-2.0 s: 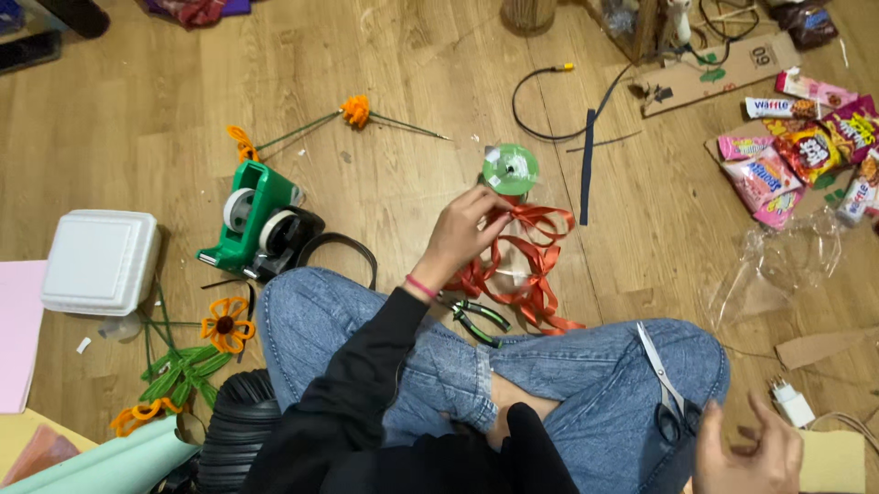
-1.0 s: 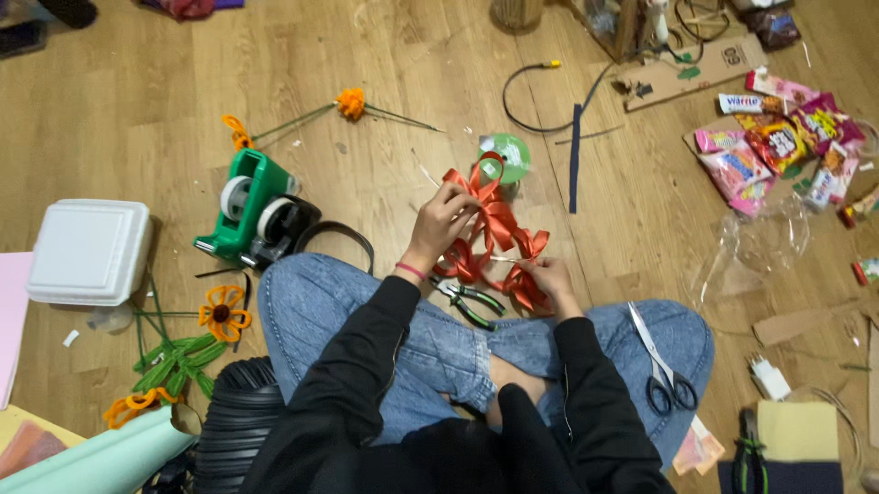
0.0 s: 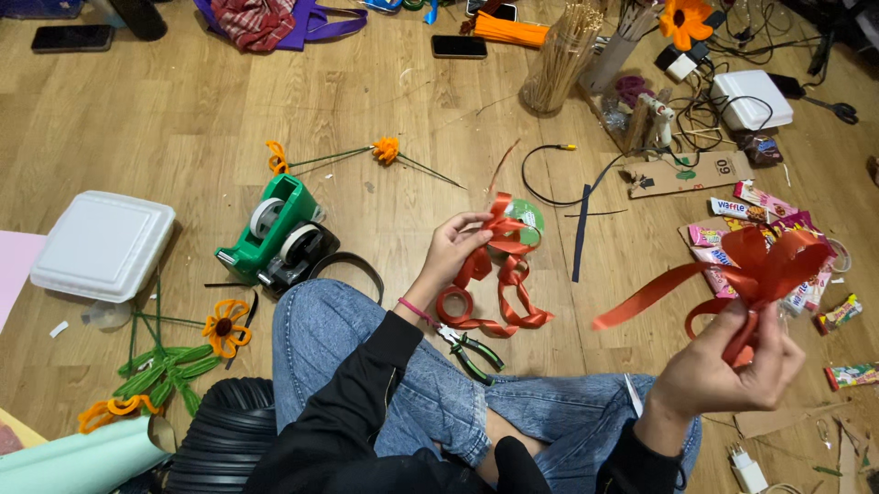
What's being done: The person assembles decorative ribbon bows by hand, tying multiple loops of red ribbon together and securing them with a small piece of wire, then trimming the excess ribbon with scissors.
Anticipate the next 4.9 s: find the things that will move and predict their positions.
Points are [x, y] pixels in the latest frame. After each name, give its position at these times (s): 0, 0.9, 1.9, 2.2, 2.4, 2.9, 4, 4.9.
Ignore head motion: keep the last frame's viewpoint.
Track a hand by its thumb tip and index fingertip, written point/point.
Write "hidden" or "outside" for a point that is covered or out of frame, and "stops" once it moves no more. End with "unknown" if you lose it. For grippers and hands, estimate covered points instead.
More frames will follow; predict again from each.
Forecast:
red ribbon bow with wire: [494, 233] [397, 245] [355, 264] stops
red ribbon bow with long tail: [758, 279] [411, 198] [388, 245] stops
left hand: [490, 234]/[489, 217] [426, 225]/[417, 202] [491, 362]/[492, 349] [502, 375]/[503, 356] [504, 376]/[505, 366] [505, 387]/[506, 376] [495, 383]/[492, 369] [495, 383]/[492, 369]
right hand: [743, 299]/[774, 300] [539, 342]/[551, 318] [709, 441]/[685, 457] outside/[581, 484] outside outside outside outside

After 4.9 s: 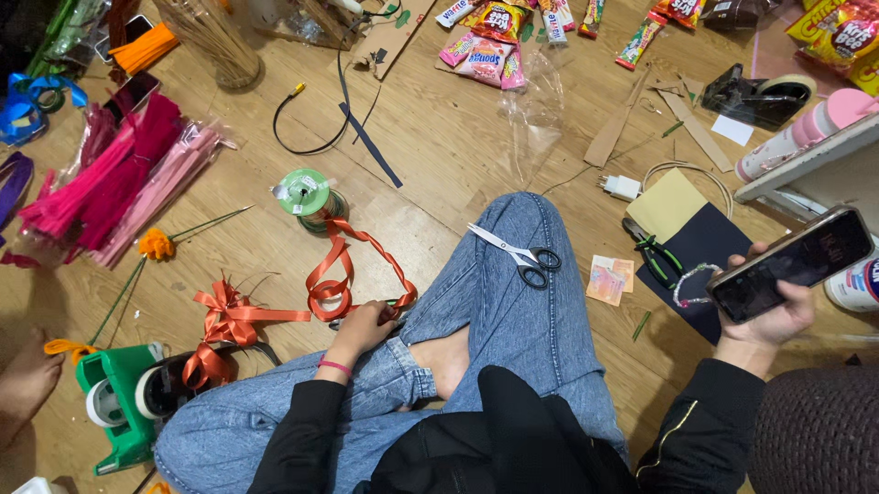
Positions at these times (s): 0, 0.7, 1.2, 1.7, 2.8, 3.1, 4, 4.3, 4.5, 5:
black smartphone with beaded strap: [791, 265] [785, 251] [838, 263] outside outside outside outside outside outside outside
right hand: [785, 284]/[775, 249] [817, 284]/[777, 218] [813, 296]/[793, 240] outside outside outside outside outside outside outside

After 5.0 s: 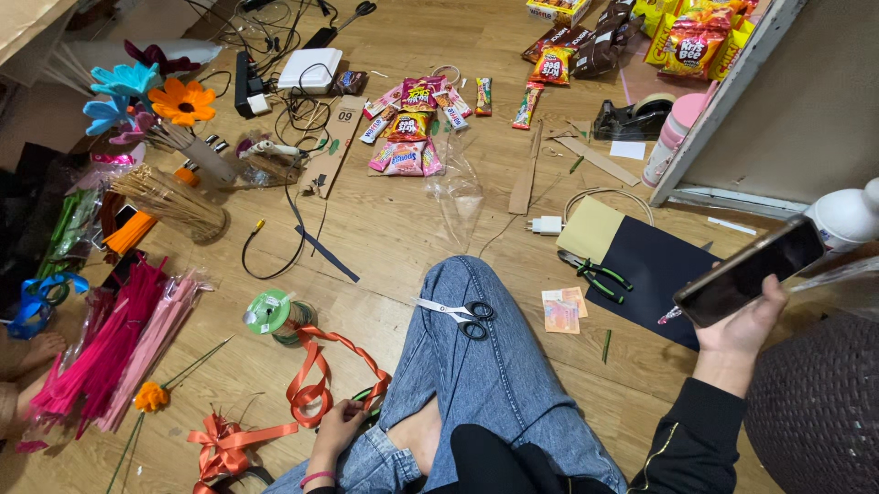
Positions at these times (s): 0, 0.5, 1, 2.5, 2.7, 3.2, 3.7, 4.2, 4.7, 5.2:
black smartphone with beaded strap: [750, 272] [704, 254] [707, 255] [707, 261] [699, 257] [695, 259] [725, 273] [738, 271] [780, 273] [770, 272]
right hand: [763, 277]/[746, 257] [689, 303]/[717, 229] [692, 289]/[723, 237] [716, 275]/[698, 242] [705, 285]/[686, 234] [665, 300]/[682, 237] [703, 318]/[685, 270] [713, 319]/[699, 271] [747, 322]/[749, 279] [737, 318]/[734, 270]

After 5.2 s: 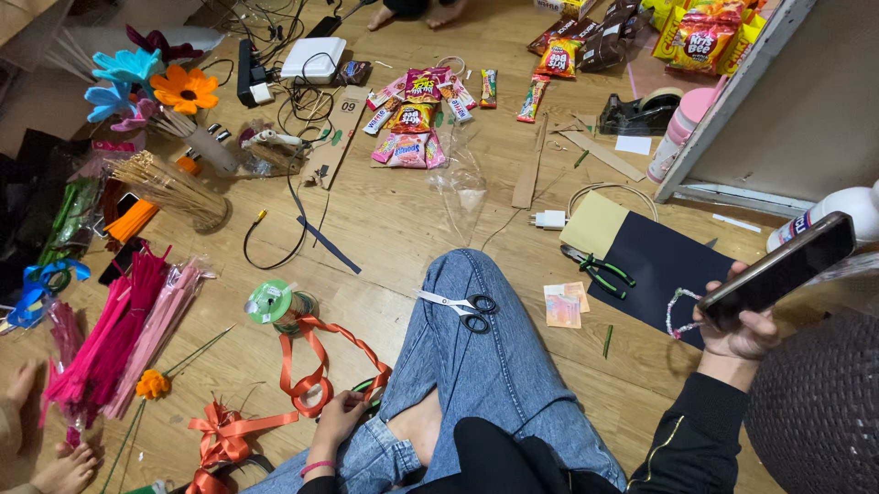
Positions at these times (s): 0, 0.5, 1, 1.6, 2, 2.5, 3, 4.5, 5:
black smartphone with beaded strap: [777, 269] [760, 257] [747, 255] [732, 248] [735, 259] [730, 250] [730, 249] [728, 267] [714, 252]
right hand: [743, 315]/[741, 267] [742, 292]/[733, 240] [772, 267]/[737, 241] [710, 272]/[743, 229] [732, 267]/[713, 258] [739, 268]/[729, 240] [716, 278]/[736, 241] [754, 266]/[744, 245] [708, 288]/[726, 226]

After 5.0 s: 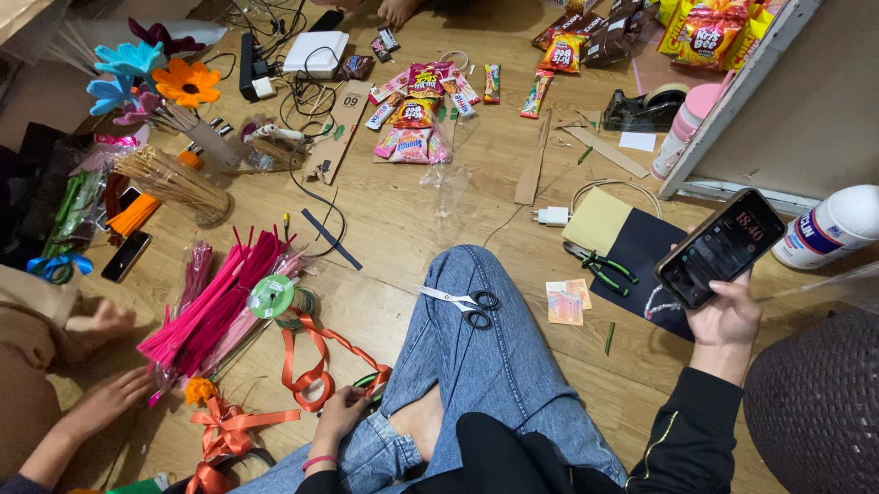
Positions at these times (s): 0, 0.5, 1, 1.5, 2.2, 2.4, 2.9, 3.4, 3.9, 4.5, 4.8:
right hand: [713, 284]/[733, 222] [709, 285]/[742, 223] [710, 287]/[740, 224] [709, 281]/[740, 227] [713, 284]/[730, 224] [712, 284]/[726, 226] [715, 283]/[730, 227] [727, 286]/[726, 222] [722, 294]/[719, 229] [712, 283]/[706, 224] [709, 268]/[689, 228]

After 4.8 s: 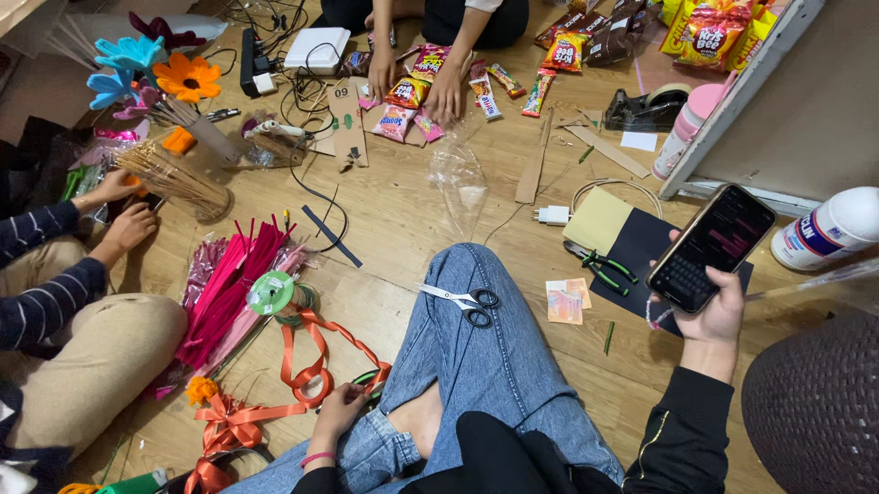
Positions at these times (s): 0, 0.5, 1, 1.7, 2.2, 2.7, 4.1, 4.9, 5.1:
right hand: [710, 269]/[690, 228] [711, 265]/[684, 231] [724, 282]/[700, 231] [729, 288]/[716, 229] [706, 292]/[706, 226] [713, 282]/[706, 229] [687, 276]/[712, 220] [695, 283]/[708, 223] [693, 280]/[708, 225]

